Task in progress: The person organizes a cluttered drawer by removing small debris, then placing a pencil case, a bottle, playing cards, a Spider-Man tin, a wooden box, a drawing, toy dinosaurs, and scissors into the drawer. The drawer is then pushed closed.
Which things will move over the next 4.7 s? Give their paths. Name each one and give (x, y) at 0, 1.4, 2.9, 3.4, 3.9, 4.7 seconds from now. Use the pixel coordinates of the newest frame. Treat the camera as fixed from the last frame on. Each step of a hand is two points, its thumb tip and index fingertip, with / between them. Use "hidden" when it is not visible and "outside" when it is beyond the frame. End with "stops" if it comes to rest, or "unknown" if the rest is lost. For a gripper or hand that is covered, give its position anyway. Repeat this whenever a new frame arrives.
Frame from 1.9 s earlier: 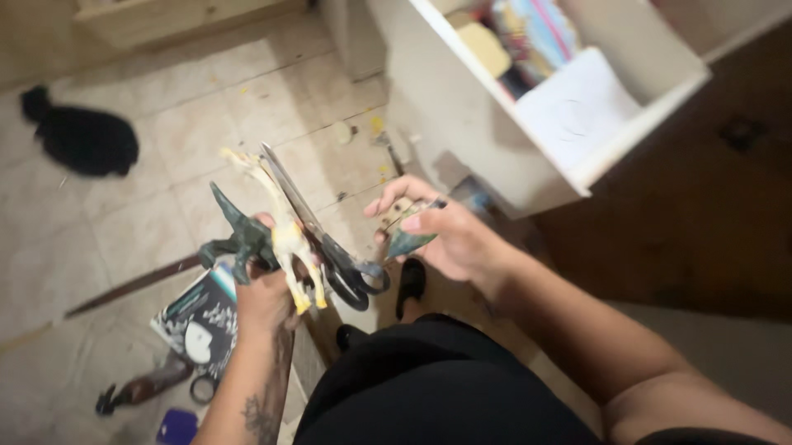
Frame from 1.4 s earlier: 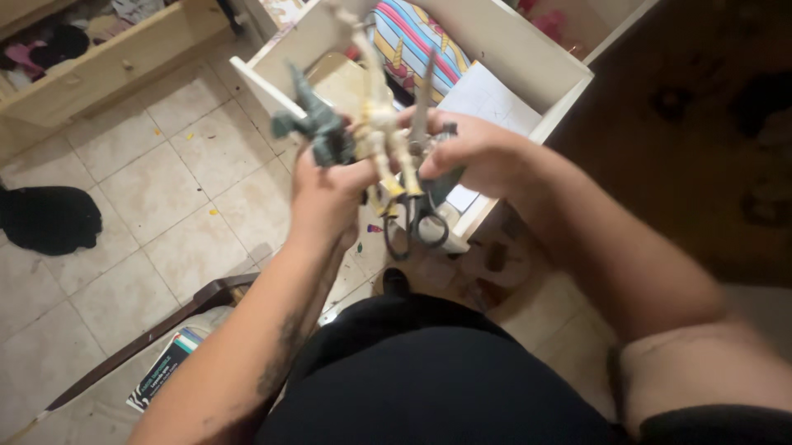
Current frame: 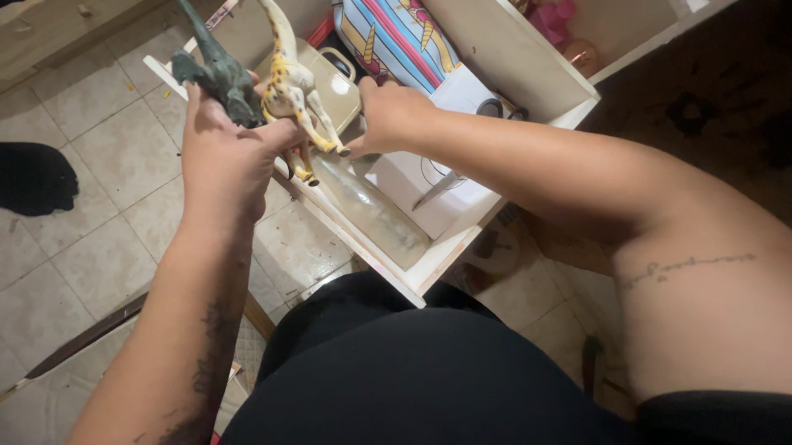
green toy dinosaur: (223, 77) (370, 145) hidden hidden hidden (390, 163)
yellow toy giraffe: (290, 87) (390, 111) hidden hidden hidden (431, 127)
magnifying glass: hidden hidden (65, 436) outside (97, 391) (425, 134)
left hand: (298, 126)/(251, 78) (369, 138)/(339, 79) outside outside (155, 397)/(162, 380) (327, 331)/(330, 298)
right hand: (350, 155)/(372, 100) (400, 93)/(391, 81) (151, 424)/(140, 419) (139, 434)/(139, 434) (192, 407)/(190, 395) (450, 227)/(442, 210)

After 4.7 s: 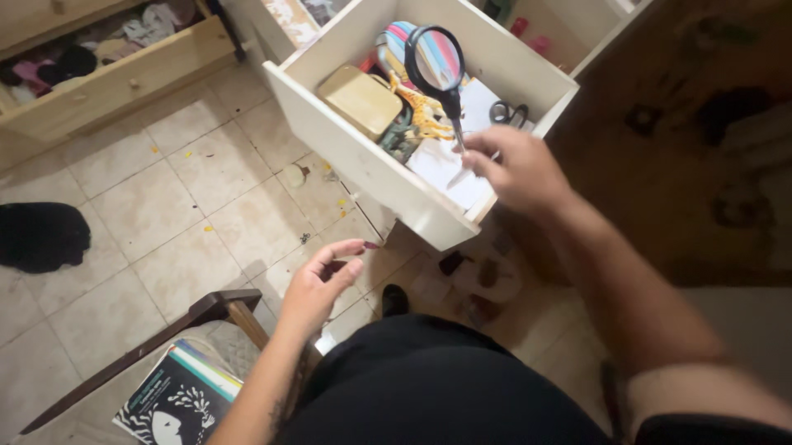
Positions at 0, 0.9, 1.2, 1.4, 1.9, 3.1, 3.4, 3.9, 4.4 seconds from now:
magnifying glass: (439, 72) (404, 70) stops
white wooden drawer: (421, 117) (421, 117) (421, 117) (436, 125) (434, 135) (283, 154) (307, 164) (333, 166) (349, 167)
left hand: (360, 265)/(361, 244) (357, 142)/(340, 155) (320, 82)/(322, 107) (337, 88)/(343, 114) (334, 127)/(350, 135) (217, 216)/(218, 215) (250, 205)/(250, 208) (290, 199)/(291, 202) (317, 189)/(319, 192)
right hand: (462, 161)/(455, 151) (473, 101)/(475, 79) (544, 168)/(571, 146) (504, 217)/(508, 215) (468, 252)/(451, 254) (357, 238)/(354, 235) (355, 245)/(352, 248) (370, 247)/(367, 249) (376, 250)/(373, 251)

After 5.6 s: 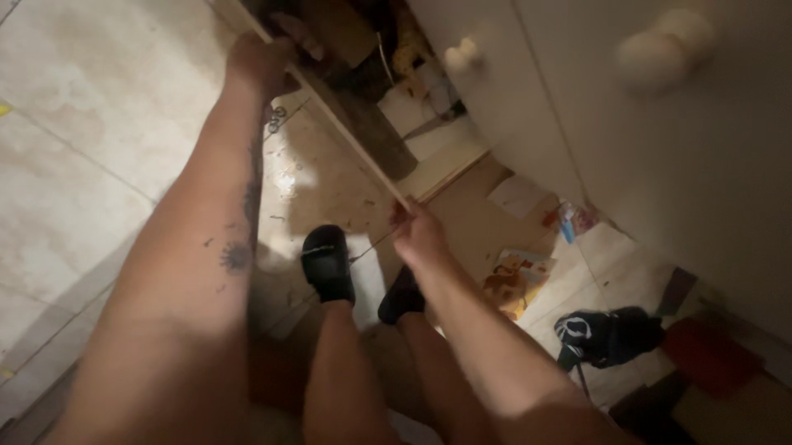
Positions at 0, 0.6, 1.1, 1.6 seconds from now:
white wooden drawer: (365, 89) (401, 111) (354, 58) (354, 58)
left hand: (290, 43)/(292, 40) (373, 57)/(375, 45) (349, 252)/(351, 242) outside
right hand: (412, 199)/(403, 197) (430, 148)/(427, 137) (441, 162)/(422, 153) outside

